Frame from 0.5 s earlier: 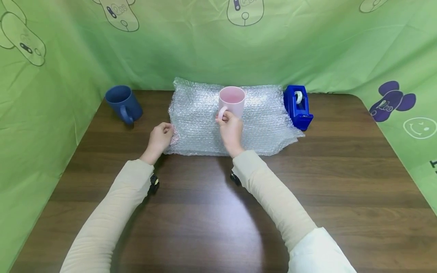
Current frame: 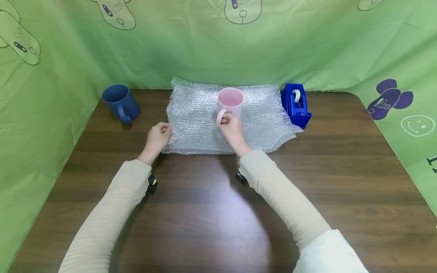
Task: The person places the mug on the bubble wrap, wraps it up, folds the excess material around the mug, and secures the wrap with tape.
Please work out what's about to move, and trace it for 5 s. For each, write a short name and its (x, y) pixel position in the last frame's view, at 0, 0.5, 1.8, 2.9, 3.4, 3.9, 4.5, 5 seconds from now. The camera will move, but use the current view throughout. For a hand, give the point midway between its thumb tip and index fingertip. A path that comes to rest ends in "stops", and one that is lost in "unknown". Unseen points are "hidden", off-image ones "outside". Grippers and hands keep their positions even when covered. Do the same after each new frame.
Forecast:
bubble wrap sheet: (221, 124) (226, 122) (217, 118) (217, 117) stops
left hand: (173, 126) (173, 127) (171, 125) (171, 125) (171, 125) (175, 113) (175, 107) (179, 99)
right hand: (223, 120) (296, 115) (272, 87) (240, 99) (236, 110) (235, 113) stops

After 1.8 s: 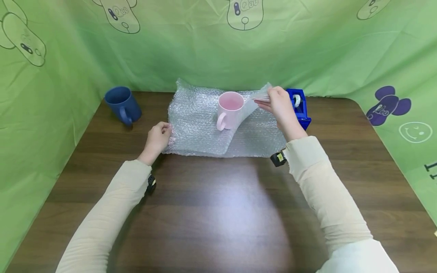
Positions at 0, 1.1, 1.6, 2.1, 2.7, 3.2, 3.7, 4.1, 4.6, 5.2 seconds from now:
bubble wrap sheet: (218, 121) (218, 120) (218, 119) (218, 119) (218, 118) (219, 117) (219, 115) (222, 115) (226, 117) (226, 116)
left hand: (173, 126) (173, 127) (173, 127) (177, 115) (177, 109) (181, 101) (198, 94) (217, 96) (232, 101) (232, 99)
right hand: (273, 91) (241, 103) (237, 113) (236, 116) (237, 118) (238, 118) (238, 118) (238, 118) (236, 115) (238, 118)

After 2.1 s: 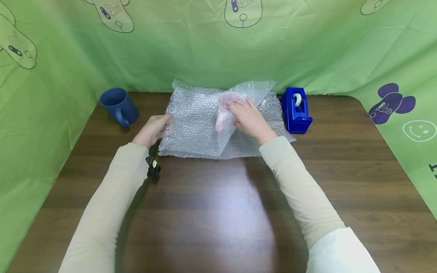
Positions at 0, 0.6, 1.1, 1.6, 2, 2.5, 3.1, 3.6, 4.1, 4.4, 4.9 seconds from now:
bubble wrap sheet: (216, 120) (217, 119) (217, 118) (217, 115) (221, 115) (225, 118) (225, 117) (226, 117) (226, 118) (228, 117) (233, 115)
left hand: (174, 117) (175, 110) (179, 102) (195, 94) (215, 96) (230, 102) (231, 99) (227, 97) (226, 102) stops
right hand: (235, 116) (237, 118) (237, 118) (237, 118) (237, 118) (235, 116) (237, 119) (235, 118) (236, 120) (236, 117) (259, 96)

